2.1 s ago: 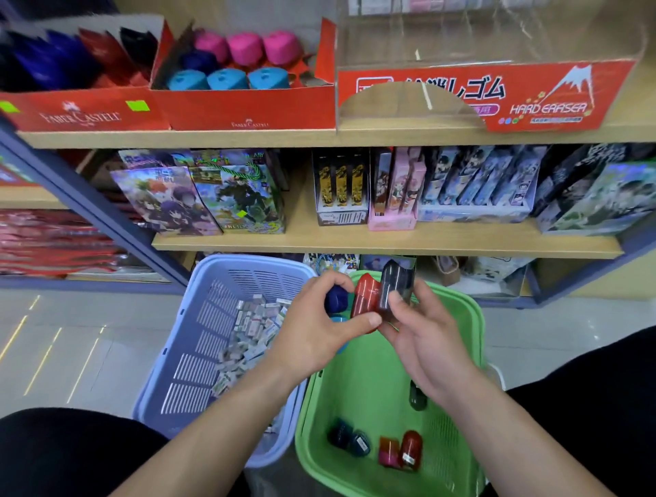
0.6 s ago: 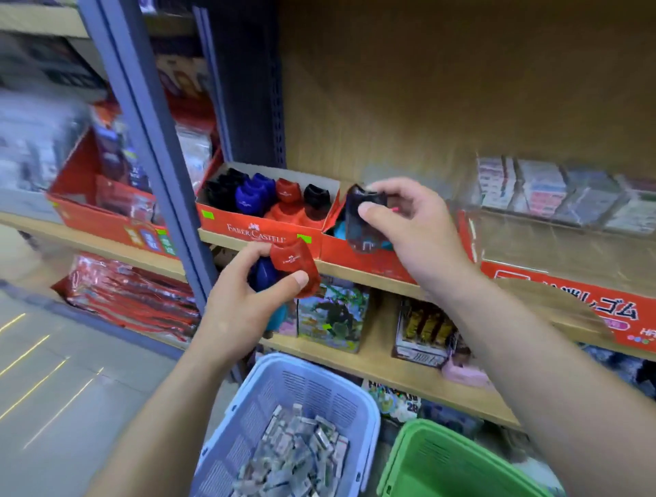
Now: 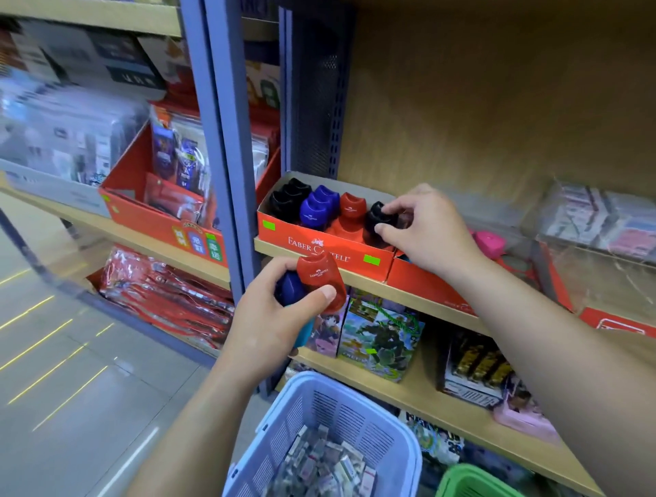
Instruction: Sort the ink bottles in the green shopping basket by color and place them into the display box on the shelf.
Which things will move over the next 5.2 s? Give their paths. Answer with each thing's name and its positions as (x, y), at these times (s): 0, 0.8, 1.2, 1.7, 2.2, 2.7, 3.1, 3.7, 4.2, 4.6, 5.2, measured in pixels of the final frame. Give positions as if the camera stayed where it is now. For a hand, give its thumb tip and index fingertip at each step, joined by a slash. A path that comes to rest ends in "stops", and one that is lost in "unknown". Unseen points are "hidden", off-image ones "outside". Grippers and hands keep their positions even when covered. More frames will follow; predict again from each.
red ink bottle: (322, 279) (353, 202) (348, 215) stops
navy-capped ink bottle: (290, 289) (296, 279) (299, 275) (327, 275) (363, 277) (389, 281) (411, 285) (462, 235) (454, 246) stops
turquoise-capped ink bottle: (303, 333) (311, 317) (295, 300) (313, 302) (326, 307) (333, 308) (343, 319) (347, 311) (355, 305) (372, 291) (435, 313)
left hand: (329, 287)/(318, 276) (308, 284)/(316, 255) (319, 278)/(297, 256) (356, 295)/(329, 254) (373, 309)/(366, 264) (383, 298)/(386, 262) (400, 300)/(400, 263) (392, 320)/(387, 300) (374, 322)/(378, 266) (399, 312)/(381, 267) (447, 331)/(436, 304)
right hand: (378, 223)/(381, 209) (358, 189)/(360, 175) (346, 210)/(344, 196) (327, 280)/(337, 261) (376, 262)/(368, 266) (410, 296)/(388, 259) (422, 312)/(411, 257) (448, 238)/(461, 225) (448, 243)/(447, 235) (433, 266)/(416, 250) (477, 338)/(460, 288)

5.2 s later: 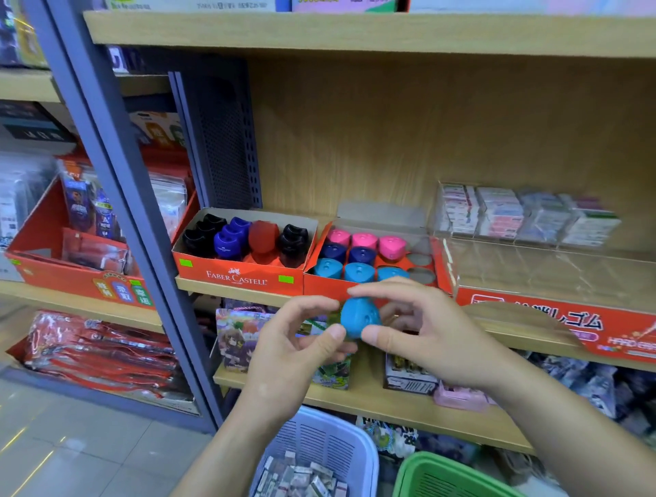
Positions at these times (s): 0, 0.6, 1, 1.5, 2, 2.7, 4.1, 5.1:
turquoise-capped ink bottle: (359, 317) (419, 259) (427, 271) (426, 279) stops
left hand: (341, 332)/(335, 309) (379, 293)/(382, 275) (378, 298)/(379, 274) (379, 306)/(381, 278) (378, 301)/(384, 270) outside outside outside
right hand: (361, 332)/(346, 292) (425, 266)/(417, 240) (427, 276)/(410, 252) (425, 284)/(407, 263) (434, 270)/(422, 254) outside outside outside

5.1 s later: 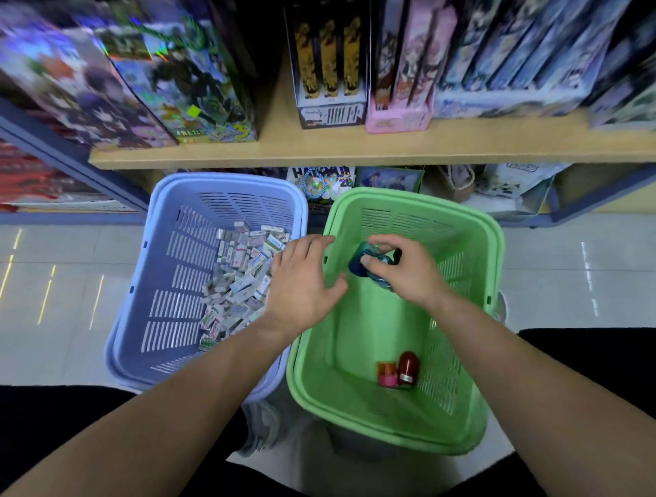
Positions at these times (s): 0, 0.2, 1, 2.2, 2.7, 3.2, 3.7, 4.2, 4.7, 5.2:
black ink bottle: (393, 256) (425, 231) (407, 268) (406, 209) (362, 118) outside outside outside outside outside
navy-capped ink bottle: (381, 275) (406, 261) (364, 245) (324, 206) (178, 98) hidden hidden hidden hidden hidden
navy-capped ink bottle: (362, 260) (372, 237) (328, 252) (295, 222) (151, 142) outside hidden hidden hidden hidden
left hand: (344, 276)/(330, 239) (378, 272)/(380, 205) (371, 272)/(366, 221) (343, 230)/(335, 185) (255, 154)/(231, 91) (67, 24)/outside outside outside outside outside
right hand: (363, 257)/(365, 240) (381, 231)/(380, 207) (366, 245)/(364, 223) (381, 224)/(382, 195) (315, 124)/(328, 122) outside outside outside outside outside

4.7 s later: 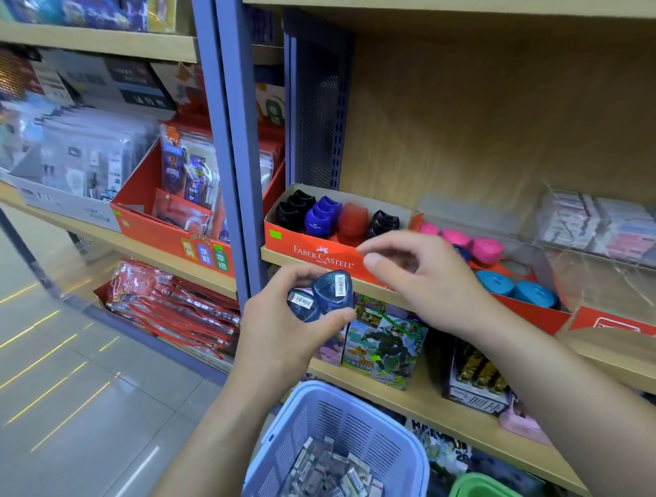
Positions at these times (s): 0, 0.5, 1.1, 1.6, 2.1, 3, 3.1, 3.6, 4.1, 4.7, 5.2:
navy-capped ink bottle: (333, 291) (387, 302) (420, 310) (432, 321) (446, 323) (494, 254) (493, 259) (489, 261) stops
navy-capped ink bottle: (302, 304) (341, 318) (371, 328) (382, 336) (395, 339) (403, 324) (405, 320) (404, 313) (419, 313) (453, 317) (468, 327)
left hand: (353, 316)/(331, 282) (398, 319)/(374, 278) (422, 349)/(407, 283) (426, 345)/(425, 298) (441, 353)/(445, 308) (417, 345)/(423, 296) (422, 344)/(417, 288) (422, 343)/(411, 290) (430, 344)/(429, 276) (463, 353)/(462, 300) (468, 362)/(463, 319)
right hand: (367, 255)/(357, 252) (403, 302)/(389, 275) (419, 317)/(415, 281) (433, 340)/(427, 290) (457, 351)/(466, 308) (497, 260)/(490, 230) (497, 268)/(485, 239) (493, 263)/(480, 244) (474, 275)/(454, 258) (487, 333)/(470, 287) (479, 328)/(469, 303)

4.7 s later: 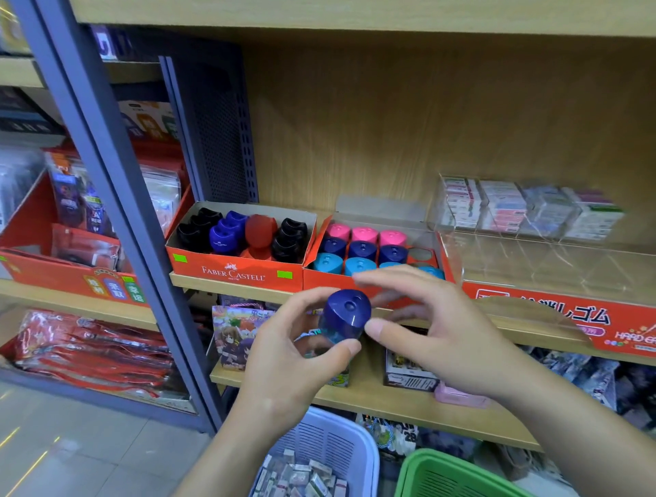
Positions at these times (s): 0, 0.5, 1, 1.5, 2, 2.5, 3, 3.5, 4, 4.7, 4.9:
navy-capped ink bottle: (343, 316) (362, 322) (385, 291) (427, 247) (423, 252) (424, 256) (431, 263) stops
left hand: (356, 348)/(349, 298) (366, 354)/(356, 315) (363, 323)/(357, 285) (369, 329)/(353, 262) (360, 327)/(353, 272) (362, 337)/(361, 281) outside/(402, 452) outside outside outside outside
right hand: (368, 326)/(350, 285) (360, 323)/(357, 299) (396, 302)/(383, 266) (428, 250)/(416, 225) (418, 254)/(404, 235) (414, 252)/(410, 238) (473, 480)/(463, 456) outside outside outside outside

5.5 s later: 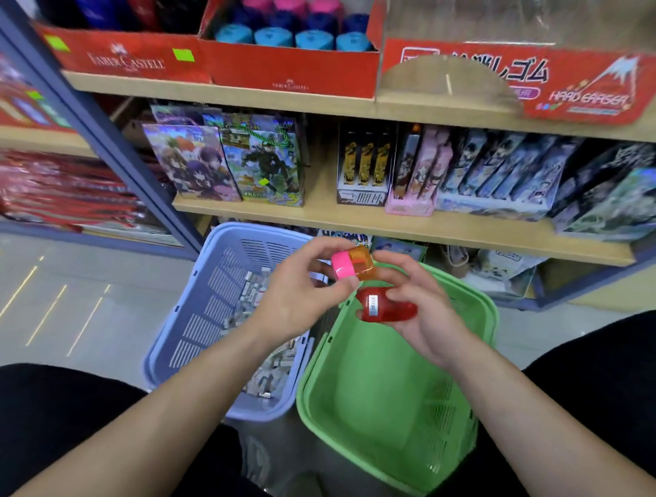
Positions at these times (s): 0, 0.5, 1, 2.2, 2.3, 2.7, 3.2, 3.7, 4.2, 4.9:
pink-capped orange ink bottle: (352, 263) (339, 265) (352, 274) (118, 17) (85, 34) (35, 60) (56, 47) (153, 39) outside outside
red ink bottle: (385, 304) (399, 279) (393, 281) outside outside outside (134, 10) stops
left hand: (356, 281)/(354, 248) (344, 269)/(353, 257) (380, 285)/(377, 268) (170, 46)/(122, 12) (138, 66)/(92, 26) (96, 88)/(48, 50) (106, 77)/(55, 13) (171, 79)/(169, 56) (214, 21)/(226, 1) (291, 44)/(290, 28)
right hand: (382, 300)/(370, 262) (392, 284)/(385, 256) (404, 251)/(370, 285) outside outside (121, 4)/outside (115, 25)/outside (181, 66)/(147, 7) (241, 7)/outside outside

